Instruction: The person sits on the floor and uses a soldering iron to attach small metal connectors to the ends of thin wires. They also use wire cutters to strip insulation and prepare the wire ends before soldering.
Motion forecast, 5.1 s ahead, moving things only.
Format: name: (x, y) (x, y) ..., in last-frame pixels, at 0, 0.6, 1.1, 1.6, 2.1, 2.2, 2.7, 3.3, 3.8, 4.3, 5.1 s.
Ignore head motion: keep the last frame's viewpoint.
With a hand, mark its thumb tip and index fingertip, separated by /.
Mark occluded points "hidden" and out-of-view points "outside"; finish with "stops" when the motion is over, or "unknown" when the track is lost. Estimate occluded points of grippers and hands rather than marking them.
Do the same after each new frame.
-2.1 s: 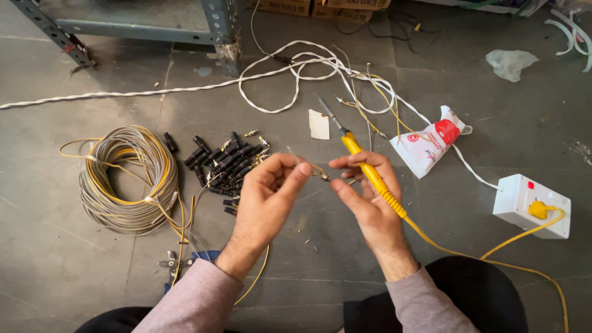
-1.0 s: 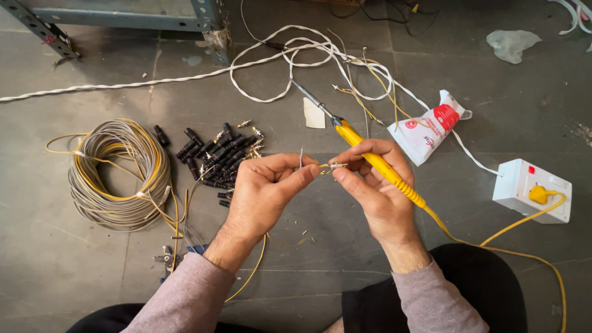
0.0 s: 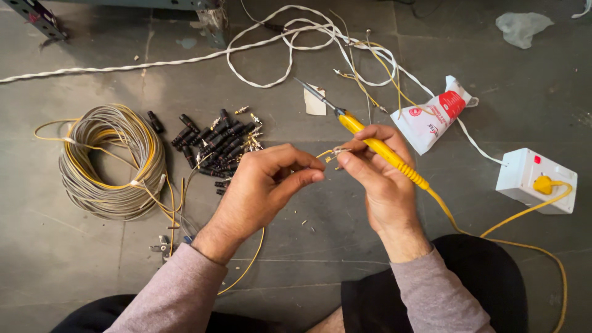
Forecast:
yellow soldering iron: (364, 136) (358, 165) (336, 156) (315, 162) (318, 160) (319, 160) (321, 159) (322, 159) (331, 155) (459, 109) (430, 106)
short wire with metal connector: (320, 157) (312, 182) (298, 181) (298, 181) (297, 178) (298, 178) (302, 177) (303, 177) (303, 178) (299, 176) (303, 179)
left hand: (317, 179)/(316, 170) (309, 195)/(310, 188) (294, 189)/(293, 184) (297, 189)/(294, 184) (285, 196)/(292, 186) (284, 196)/(291, 187) (298, 188)/(295, 182) stops
right hand: (345, 158)/(361, 136) (337, 182)/(347, 165) (320, 180)/(323, 160) (310, 188)/(304, 167) (312, 185)/(306, 164) (312, 185)/(307, 164) (314, 183)/(309, 162) (314, 185)/(309, 163) (315, 174)/(320, 157) (480, 96)/(451, 106) (436, 93)/(418, 104)

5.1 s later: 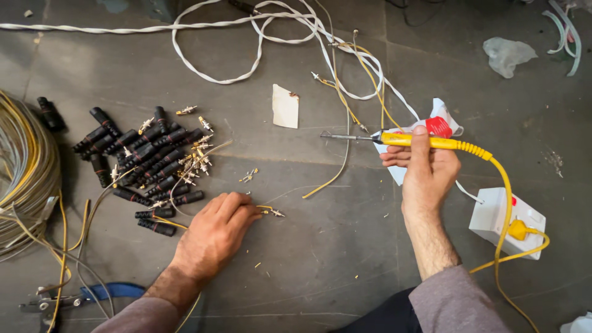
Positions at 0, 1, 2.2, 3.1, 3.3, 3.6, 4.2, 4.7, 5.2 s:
yellow soldering iron: (413, 141) (409, 140) (380, 201) (365, 198) (363, 198) (359, 197) (353, 201) stops
right hand: (423, 128)/(399, 134) (421, 127)/(400, 135) (387, 186)/(370, 198) (369, 184)/(354, 194) (367, 183)/(353, 195) (361, 182)/(350, 194) (353, 186)/(346, 196) (347, 189)/(340, 200) (347, 185)/(341, 197)

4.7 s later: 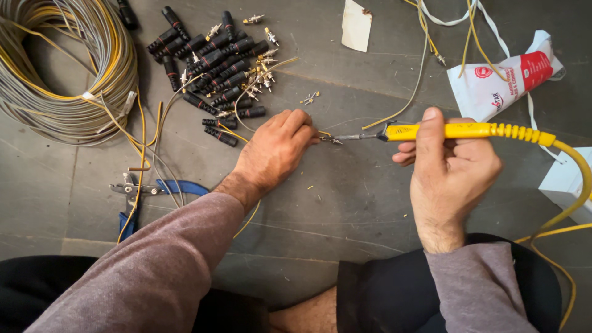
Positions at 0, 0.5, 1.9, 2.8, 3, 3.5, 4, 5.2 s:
yellow soldering iron: (430, 131) (430, 130) (508, 81) (506, 81) (506, 82) (510, 83) (514, 86) (508, 90)
right hand: (433, 113)/(417, 128) (434, 109)/(419, 125) (528, 64)/(496, 74) (525, 64)/(493, 74) (526, 64)/(495, 73) (530, 64)/(499, 77) (535, 69)/(500, 82) (527, 72)/(494, 84)

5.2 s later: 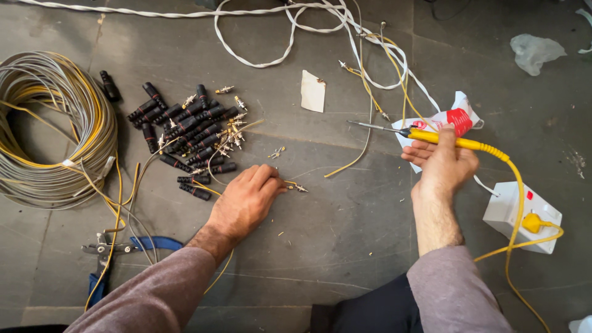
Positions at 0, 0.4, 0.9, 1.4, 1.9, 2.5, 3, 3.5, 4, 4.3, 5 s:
yellow soldering iron: (439, 139) (417, 166) (392, 173) (389, 174) stops
right hand: (450, 125)/(429, 135) (427, 152)/(408, 164) (396, 158)/(384, 171) (392, 159)/(381, 172) (389, 159)/(377, 172) stops

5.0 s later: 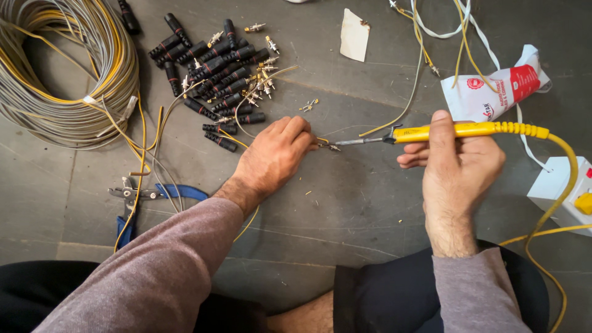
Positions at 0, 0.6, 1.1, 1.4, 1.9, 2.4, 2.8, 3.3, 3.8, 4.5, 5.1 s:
yellow soldering iron: (435, 132) (459, 131) (565, 147) (573, 162) (575, 165) (564, 170) (562, 170) (557, 169) (560, 155) (573, 177) (549, 180)
short wire with metal connector: (318, 141) (318, 140) (316, 139) (317, 138) (317, 132) (316, 131) (315, 130) (319, 127) (322, 129) (302, 129) (308, 131)
left hand: (316, 152)/(310, 141) (316, 151)/(310, 142) (314, 149)/(308, 141) (312, 148)/(308, 141) (309, 144)/(307, 137) (310, 142)/(306, 135) (308, 140)/(306, 134) (312, 138)/(310, 131) (318, 132)/(316, 120) (289, 109)/(279, 112) (304, 133)/(300, 128)
right hand: (443, 113)/(423, 129) (476, 109)/(450, 127) outside/(553, 163) outside/(562, 177) outside/(557, 180) (590, 197)/(541, 184) (590, 196)/(544, 182) (565, 200)/(539, 186) (589, 167)/(553, 166) outside/(574, 169) (576, 171)/(545, 173)

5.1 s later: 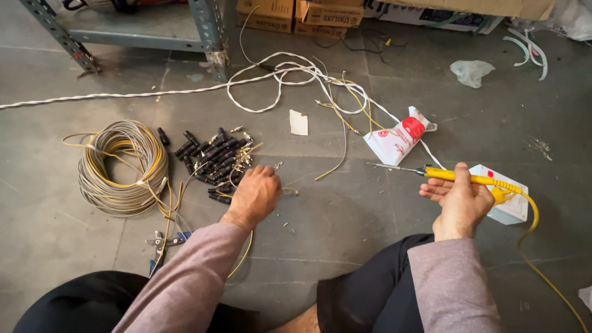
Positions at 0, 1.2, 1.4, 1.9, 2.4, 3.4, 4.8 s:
yellow soldering iron: (453, 176) (457, 176) (459, 177) (466, 181) (411, 176) (408, 189) (374, 195)
short wire with metal connector: (282, 190) (287, 141) (274, 199) (311, 122) hidden hidden hidden
short yellow wire piece: (251, 240) (251, 240) (251, 240) (251, 240) (251, 240) (251, 240) (304, 190)
left hand: (279, 191)/(276, 189) (281, 149)/(280, 154) (273, 152)/(275, 156) (309, 73)/(312, 81) (180, 129)/(197, 142) (122, 104)/(147, 133) (274, 190)/(284, 184)
right hand: (462, 163)/(450, 172) (467, 163)/(453, 171) (472, 166)/(457, 172) (481, 170)/(463, 174) (416, 166)/(406, 176) (419, 176)/(417, 198) (278, 212)/(284, 209)

